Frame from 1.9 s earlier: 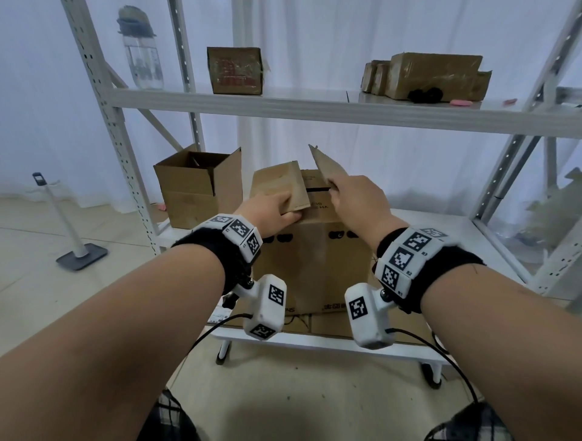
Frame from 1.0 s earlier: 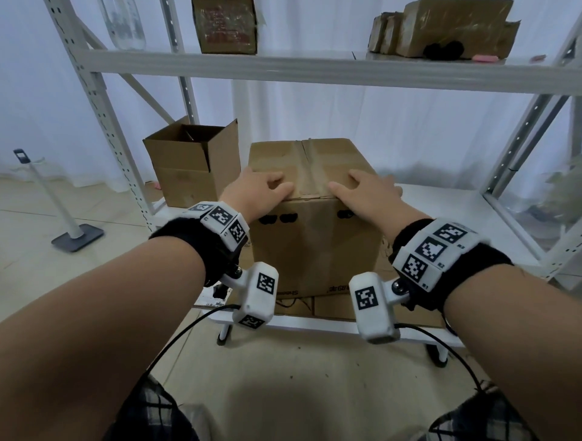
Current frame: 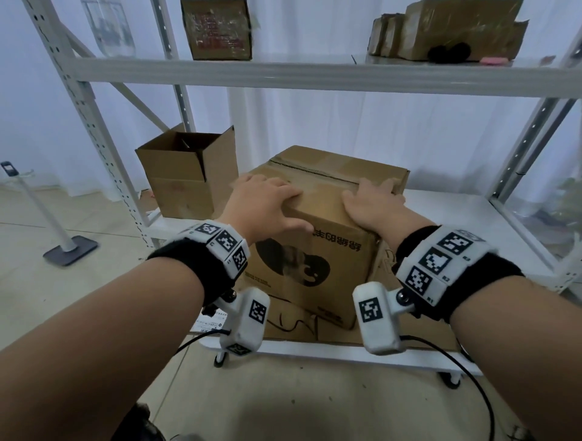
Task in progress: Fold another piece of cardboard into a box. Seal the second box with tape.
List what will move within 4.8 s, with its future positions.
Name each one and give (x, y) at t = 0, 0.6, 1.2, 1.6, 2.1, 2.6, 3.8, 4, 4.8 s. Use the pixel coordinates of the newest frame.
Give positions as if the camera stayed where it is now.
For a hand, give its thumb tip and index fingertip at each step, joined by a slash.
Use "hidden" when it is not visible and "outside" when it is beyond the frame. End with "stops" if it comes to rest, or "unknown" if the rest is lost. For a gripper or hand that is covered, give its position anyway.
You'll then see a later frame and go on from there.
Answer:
large cardboard box with sheep logo: (318, 235) (319, 224) (321, 223) (321, 220) (323, 223) (333, 221) (324, 226) stops
yellow tape roll: hidden (455, 287) (455, 287) (455, 287) hidden hidden (482, 291) (478, 291) (450, 153)
left hand: (314, 228)/(300, 191) (285, 180)/(269, 162) (290, 174)/(274, 161) (290, 172)/(273, 166) (292, 174)/(272, 175) (303, 157)/(286, 149) (428, 283)/(427, 279) (427, 278)/(426, 274) (420, 130)/(410, 130)
right hand: (349, 190)/(364, 186) (349, 182)/(359, 172) (349, 176)/(357, 169) (348, 172)/(356, 167) (349, 177)/(359, 175) (365, 161)/(373, 161) (474, 307)/(468, 279) (485, 297)/(473, 291) (416, 158)/(418, 172)

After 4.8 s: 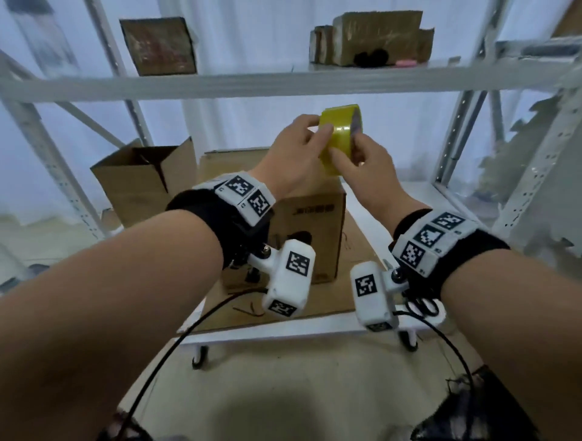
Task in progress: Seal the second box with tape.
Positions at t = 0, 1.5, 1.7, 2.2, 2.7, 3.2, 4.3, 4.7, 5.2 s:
yellow tape roll: (340, 136) (217, 143) (221, 143) (214, 152) (217, 148) (225, 157) (225, 165) (225, 169) (224, 172)
left hand: (327, 122)/(325, 124) (225, 145)/(222, 144) (236, 163)/(230, 156) (217, 134)/(221, 142) (229, 146)/(212, 123) (220, 146)/(219, 149) (221, 164)/(221, 168) (227, 170)/(220, 166) (217, 170)/(214, 177)
right hand: (329, 145)/(336, 158) (239, 145)/(237, 154) (242, 142)/(242, 154) (231, 151)/(230, 161) (240, 136)/(238, 148) (229, 141)/(245, 158) (231, 151)/(239, 166) (230, 154)/(235, 170) (235, 176)/(231, 177)

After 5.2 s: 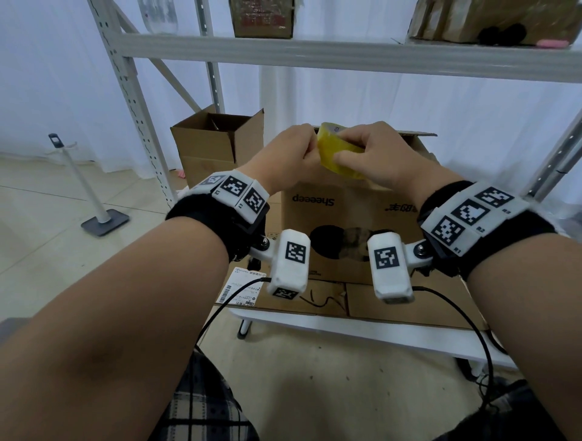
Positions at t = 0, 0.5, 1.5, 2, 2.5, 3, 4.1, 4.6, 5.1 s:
large cardboard box with sheep logo: (353, 211) (353, 211) (353, 211) (353, 211) (353, 211) (353, 211) (345, 201) (362, 215) (371, 218)
yellow tape roll: (338, 151) (339, 155) (340, 158) (352, 157) (355, 122) (338, 103) (352, 104) (380, 111) (391, 125)
left hand: (315, 147)/(310, 155) (326, 154)/(319, 149) (307, 138)/(304, 141) (321, 116)/(318, 120) (316, 94)/(315, 88) (301, 108)/(309, 110) (312, 141)/(273, 100) (342, 159)/(310, 149) (308, 130)/(304, 132)
right hand: (337, 157)/(330, 157) (334, 163)/(331, 170) (331, 160)/(346, 165) (351, 142)/(351, 137) (332, 80)/(361, 107) (318, 99)/(331, 104) (332, 113)/(342, 109) (360, 128)/(368, 129) (376, 144)/(377, 142)

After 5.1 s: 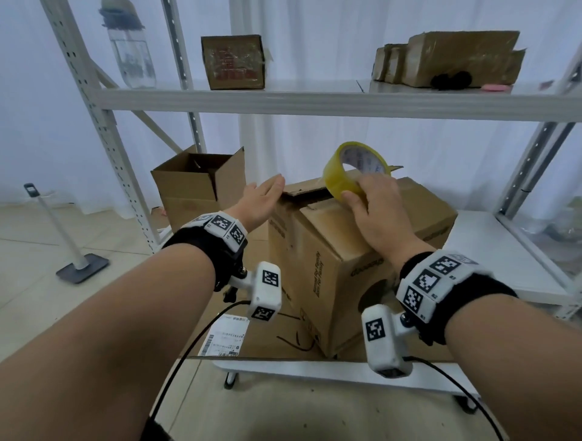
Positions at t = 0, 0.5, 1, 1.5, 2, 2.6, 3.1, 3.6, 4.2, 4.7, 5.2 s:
large cardboard box with sheep logo: (350, 255) (351, 255) (348, 259) (350, 260) (353, 258) (346, 249) (347, 249) (343, 245) (316, 236) stops
yellow tape roll: (357, 172) (362, 169) (359, 169) (361, 174) (361, 176) (343, 171) (349, 174) (345, 172) (336, 177) (317, 181) (310, 188)
left hand: (281, 178)/(279, 177) (295, 187)/(298, 189) (291, 202)/(295, 195) (300, 192)/(297, 195) (329, 202)/(305, 193) (304, 200)/(296, 188) (315, 203)/(302, 188) (314, 207)/(303, 193) (310, 211)/(303, 202) (302, 208)/(300, 198) (271, 167)/(285, 194)
right hand: (345, 190)/(347, 187) (350, 184)/(354, 181) (346, 184)/(352, 191) (348, 185)/(352, 191) (348, 184)/(353, 191) (331, 176)/(341, 186) (336, 179)/(348, 189) (333, 172)/(341, 185) (326, 140)/(355, 169) (297, 148)/(317, 164) (286, 157)/(304, 167)

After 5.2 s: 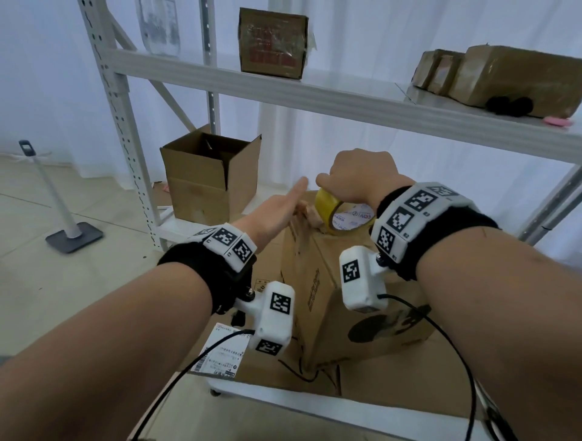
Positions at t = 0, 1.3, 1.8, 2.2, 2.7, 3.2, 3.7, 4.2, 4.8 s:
yellow tape roll: (345, 210) (338, 201) (338, 200) (337, 197) (349, 196) (347, 194) (341, 193) (335, 197) (342, 195)
left hand: (305, 179)/(312, 208) (307, 199)/(305, 209) (294, 204)/(297, 210) (294, 197)/(297, 207) (291, 205)/(294, 214) (289, 210)/(293, 214) (280, 213)/(284, 218) (278, 229)/(283, 228) (258, 227)/(265, 231)
right hand: (323, 170)/(343, 185) (313, 180)/(335, 158) (308, 193)/(356, 167) (322, 183)/(362, 177) (325, 203)/(365, 165) (323, 207)/(366, 163) (319, 198)/(362, 165) (311, 209)/(353, 166) (317, 205)/(355, 165)

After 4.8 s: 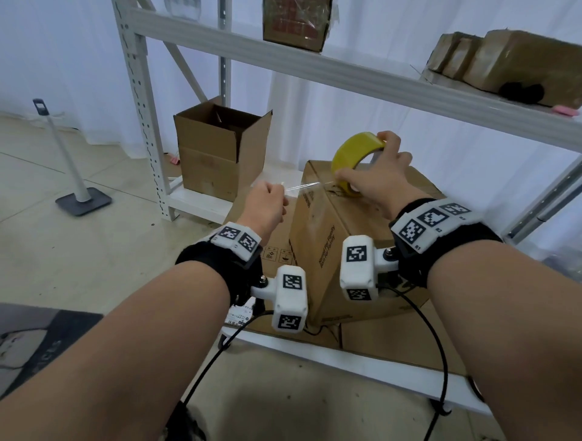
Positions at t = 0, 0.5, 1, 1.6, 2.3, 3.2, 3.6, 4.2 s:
left hand: (278, 190)/(284, 194) (282, 201)/(286, 206) (274, 203)/(278, 209) (282, 218)/(285, 224) (303, 228)/(299, 233) (305, 192)/(314, 197) (352, 184)/(335, 164) (344, 202)/(336, 182)
right hand: (335, 172)/(373, 137) (336, 168)/(380, 138) (332, 175)/(374, 137) (326, 182)/(369, 137) (328, 185)/(372, 143) (337, 161)/(375, 139) stops

